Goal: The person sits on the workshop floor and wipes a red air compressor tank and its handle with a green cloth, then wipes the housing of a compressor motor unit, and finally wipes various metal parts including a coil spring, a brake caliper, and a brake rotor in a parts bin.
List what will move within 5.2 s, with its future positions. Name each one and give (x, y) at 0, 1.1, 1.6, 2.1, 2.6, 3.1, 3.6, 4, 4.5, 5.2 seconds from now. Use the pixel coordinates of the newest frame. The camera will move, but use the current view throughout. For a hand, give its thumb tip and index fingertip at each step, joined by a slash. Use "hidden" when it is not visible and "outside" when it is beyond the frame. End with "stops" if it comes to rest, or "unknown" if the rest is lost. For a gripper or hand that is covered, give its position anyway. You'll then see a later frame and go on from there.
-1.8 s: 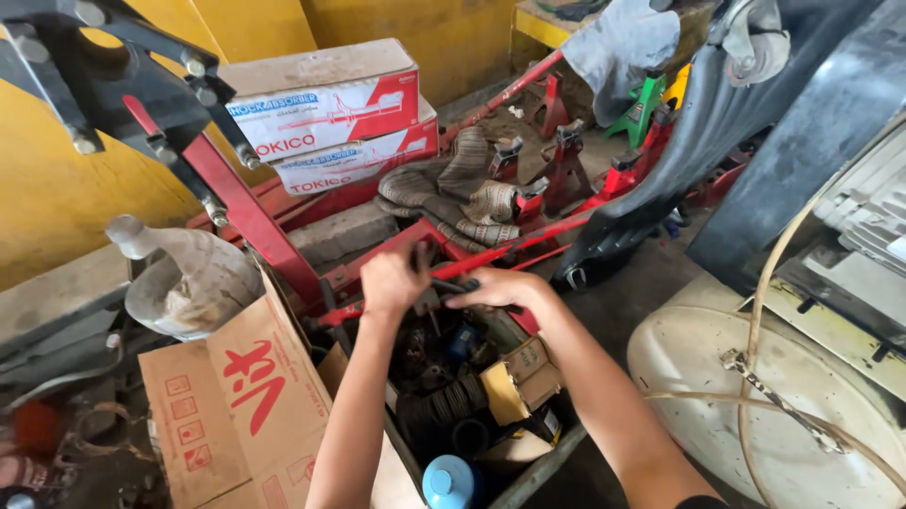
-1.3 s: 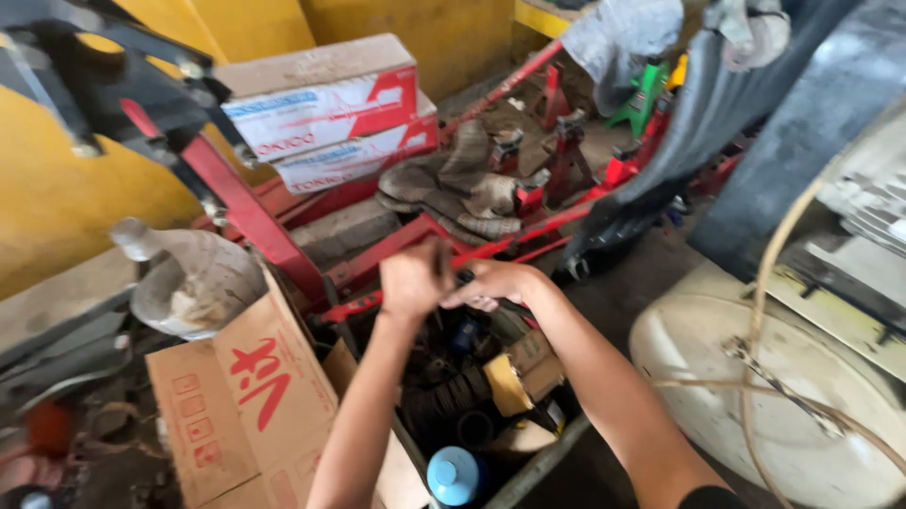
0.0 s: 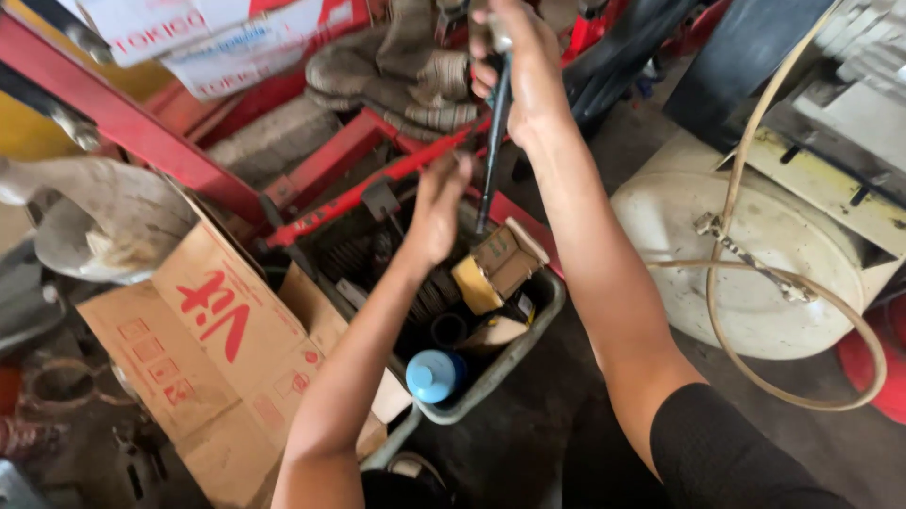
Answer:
black tie rod with metal ball joint: (498, 120) (441, 178) (413, 179) (399, 218) (410, 253) (414, 260) (404, 246) (397, 234) stops
small green cloth: (488, 64) (491, 107) (456, 133) (468, 163) (478, 187) (504, 200) (509, 208) (505, 210) (505, 202) (513, 202)
left hand: (461, 169)/(461, 157) (438, 169)/(427, 217) (433, 180)/(422, 186) (436, 212)/(430, 208) (436, 259)/(426, 252) (418, 286)/(425, 269) (447, 267)/(438, 259) (470, 251)/(463, 240) (451, 235)/(429, 226) (441, 248)/(425, 247)
right hand: outside/(487, 19) (483, 48)/(450, 69) (457, 99)/(445, 114) (393, 164)/(406, 167) (465, 182)/(480, 183) (494, 216)/(509, 192) (499, 229)/(515, 199) (497, 231)/(511, 206) (493, 224)/(508, 200) (501, 218)/(516, 197)

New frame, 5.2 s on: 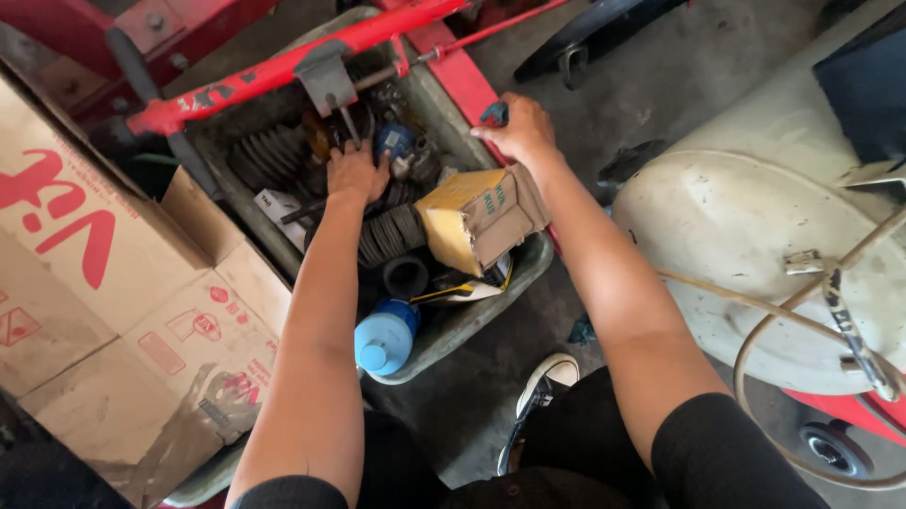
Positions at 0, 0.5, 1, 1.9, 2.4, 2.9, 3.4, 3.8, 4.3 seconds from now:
small green cloth: (494, 113) (498, 112) (497, 109) (512, 111) (508, 111) (505, 108) (500, 110) (497, 104) (473, 17)
grey abrasive disc with orange label: (317, 140) (317, 140) (317, 140) (317, 140) (314, 133) (297, 119) (299, 121) (305, 129) (323, 97)
left hand: (387, 153)/(364, 144) (358, 158)/(334, 140) (301, 127)/(288, 122) (228, 107)/(268, 98) (305, 119)/(323, 129) (328, 144)/(315, 112) (327, 143)/(296, 105) (287, 111)/(279, 110) (290, 90)/(311, 65)
right hand: (474, 133)/(499, 106) (477, 132)/(507, 99) (478, 128)/(509, 95) (497, 119)/(519, 107) (490, 114)/(514, 108) (486, 106)/(507, 112) (480, 107)/(501, 114) (479, 102)/(501, 104) (466, 12)/outside

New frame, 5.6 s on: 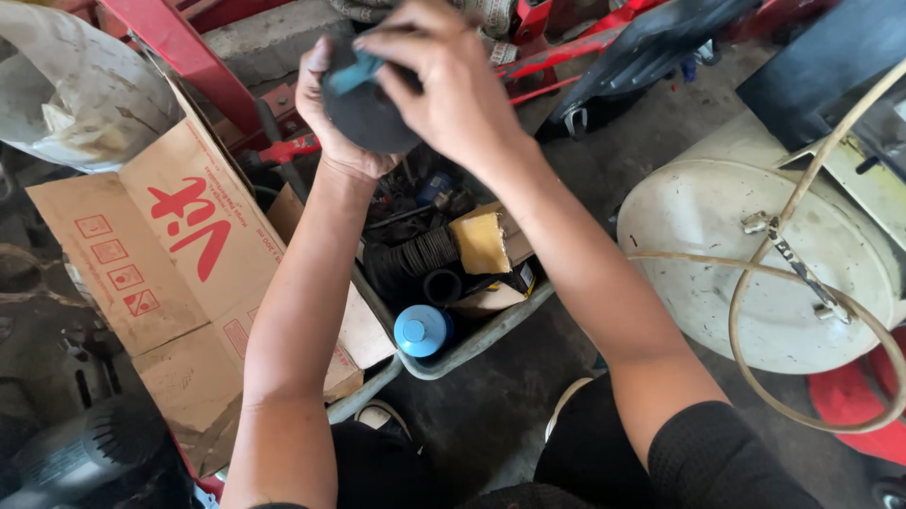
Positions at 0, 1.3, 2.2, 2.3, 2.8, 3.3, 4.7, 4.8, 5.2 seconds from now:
small green cloth: (354, 73) (488, 59) (481, 24) (486, 19) (471, 42) (448, 47) (423, 82) (417, 88) (435, 61)
grey abrasive disc with orange label: (372, 102) (423, 63) (424, 34) (429, 33) (406, 54) (397, 82) (357, 67) (350, 68) (360, 67)
left hand: (313, 46)/(381, 39) (391, 47)/(401, 34) (395, 49)/(402, 45) (402, 53)/(408, 46) (380, 45)/(392, 33) (370, 41)/(375, 57) (301, 76)/(289, 56) (289, 85)/(266, 67) (318, 89)/(283, 82)
right hand: (374, 76)/(359, 51) (450, 87)/(456, 41) (445, 40)/(449, 2) (445, 39)/(460, 15) (435, 49)/(448, 40) (419, 46)/(405, 53) (376, 114)/(366, 73) (365, 113)/(355, 80) (413, 39)/(389, 22)

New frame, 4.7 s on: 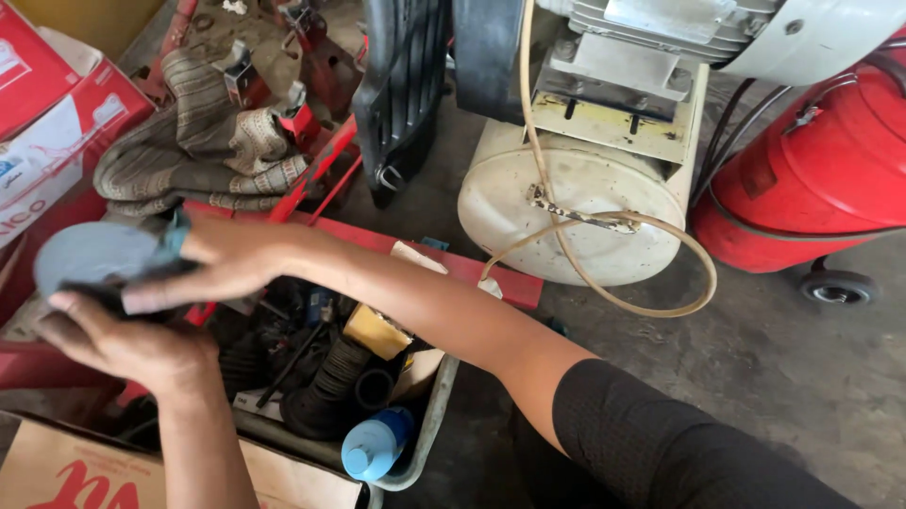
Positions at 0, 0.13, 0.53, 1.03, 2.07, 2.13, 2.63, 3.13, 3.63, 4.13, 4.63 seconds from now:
small green cloth: (174, 238) (175, 243) (194, 205) (192, 205) (263, 151) hidden hidden hidden (350, 273) (362, 273) (360, 274)
grey abrasive disc with orange label: (99, 264) (100, 266) (121, 254) (115, 256) (212, 217) (200, 212) (210, 219) (265, 266) (293, 345) (308, 337) (285, 338)
left hand: (63, 299)/(52, 284) (62, 311)/(43, 303) (98, 294)/(72, 303) (103, 266)/(43, 285) (224, 245)/(223, 246) (216, 242)/(217, 240) (236, 246)/(222, 229) (258, 276)/(245, 275) (283, 351)/(269, 338) (328, 334)/(311, 321) (334, 332)/(309, 325)
right hand: (133, 297)/(119, 261) (122, 303)/(116, 270) (144, 208)/(133, 197) (151, 203)/(144, 204) (234, 142)/(225, 164) (239, 145)/(222, 156) (227, 150)/(206, 175) (319, 220)/(342, 232) (366, 291)/(365, 269) (375, 292)/(376, 269) (367, 296)/(374, 273)

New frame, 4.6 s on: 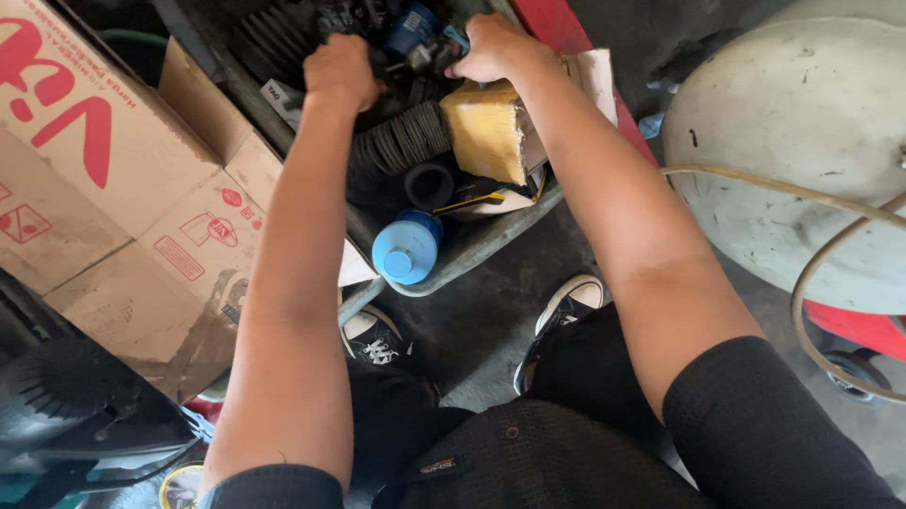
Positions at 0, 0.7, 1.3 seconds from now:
small green cloth: (456, 38) (473, 15) (477, 33)
grey abrasive disc with orange label: (317, 58) (273, 29) (294, 60)
left hand: (382, 91)/(353, 61) (305, 68)/(297, 21) (347, 87)/(345, 73)
right hand: (450, 77)/(471, 49) (460, 55)/(475, 34) (462, 64)/(478, 47)

